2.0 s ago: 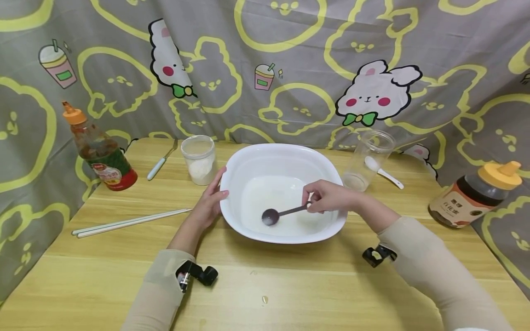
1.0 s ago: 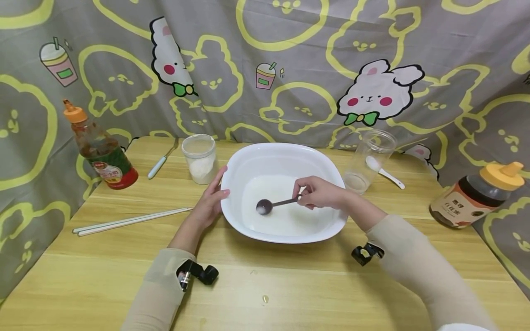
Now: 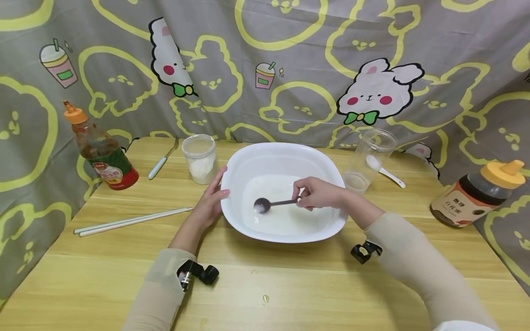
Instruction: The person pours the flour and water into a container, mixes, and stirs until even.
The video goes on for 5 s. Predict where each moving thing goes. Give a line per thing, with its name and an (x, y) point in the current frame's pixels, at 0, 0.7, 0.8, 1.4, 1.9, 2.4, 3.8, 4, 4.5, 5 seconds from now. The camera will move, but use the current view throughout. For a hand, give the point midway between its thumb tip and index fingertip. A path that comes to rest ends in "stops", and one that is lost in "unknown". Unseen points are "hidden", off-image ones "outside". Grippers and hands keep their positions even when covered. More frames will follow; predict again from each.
dark brown long-handled spoon: (277, 203) (295, 182) (287, 184) (300, 209) (302, 181) (275, 202) (288, 214) (308, 205) (292, 183) (284, 213)
right hand: (298, 203) (310, 186) (302, 188) (321, 206) (317, 183) (295, 202) (312, 210) (329, 202) (307, 187) (307, 211)

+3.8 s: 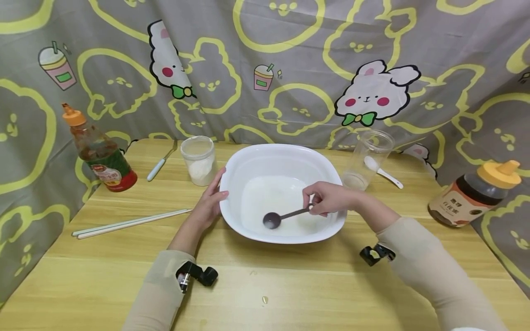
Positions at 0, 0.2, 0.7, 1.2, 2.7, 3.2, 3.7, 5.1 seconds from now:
dark brown long-handled spoon: (287, 215) (307, 206) (291, 184) (282, 214) (307, 197) (283, 188) (296, 210) (307, 199)
right hand: (310, 211) (327, 203) (305, 188) (306, 212) (326, 197) (299, 192) (318, 207) (326, 198)

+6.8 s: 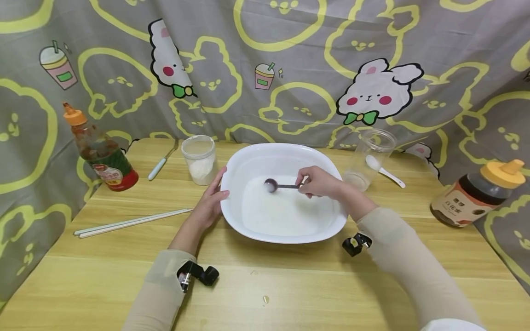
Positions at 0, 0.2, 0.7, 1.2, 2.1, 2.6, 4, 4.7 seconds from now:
dark brown long-handled spoon: (285, 187) (277, 199) (313, 199) (287, 183) (318, 205) (296, 182) (290, 194) (300, 188)
right hand: (301, 190) (297, 201) (333, 198) (302, 186) (341, 198) (311, 185) (309, 195) (317, 191)

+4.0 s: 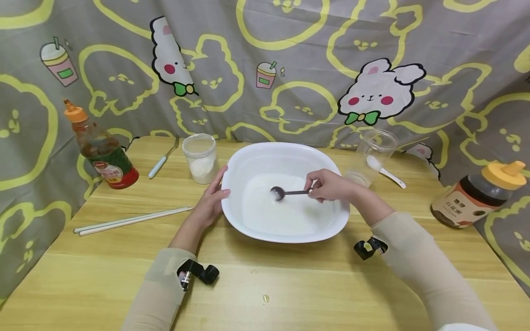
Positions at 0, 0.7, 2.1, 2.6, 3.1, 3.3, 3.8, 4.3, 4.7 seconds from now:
dark brown long-handled spoon: (291, 193) (302, 188) (304, 206) (286, 206) (303, 192) (286, 196) (311, 200) (276, 193) (294, 218)
right hand: (310, 195) (318, 191) (324, 203) (309, 205) (321, 195) (305, 199) (329, 199) (293, 196) (317, 211)

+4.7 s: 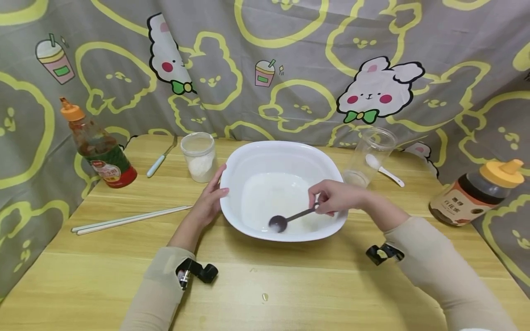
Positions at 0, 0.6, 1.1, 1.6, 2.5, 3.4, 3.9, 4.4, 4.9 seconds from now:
dark brown long-handled spoon: (292, 217) (302, 180) (272, 211) (322, 199) (268, 203) (294, 178) (265, 189) (293, 216) (301, 181)
right hand: (316, 210) (316, 183) (296, 208) (342, 194) (289, 201) (306, 182) (279, 194) (316, 207) (317, 184)

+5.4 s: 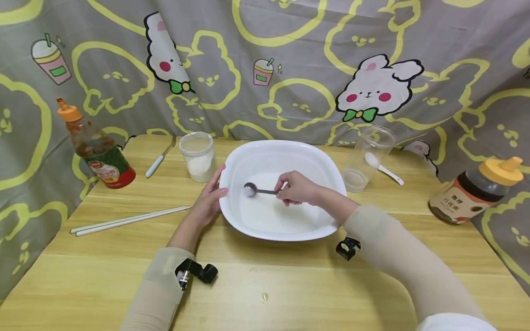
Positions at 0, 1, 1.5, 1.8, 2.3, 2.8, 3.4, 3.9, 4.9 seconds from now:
dark brown long-handled spoon: (264, 191) (286, 178) (275, 207) (309, 196) (293, 207) (296, 188) (312, 197) (281, 198) (281, 202)
right hand: (279, 196) (297, 184) (298, 204) (327, 193) (316, 203) (314, 192) (330, 194) (303, 198) (303, 201)

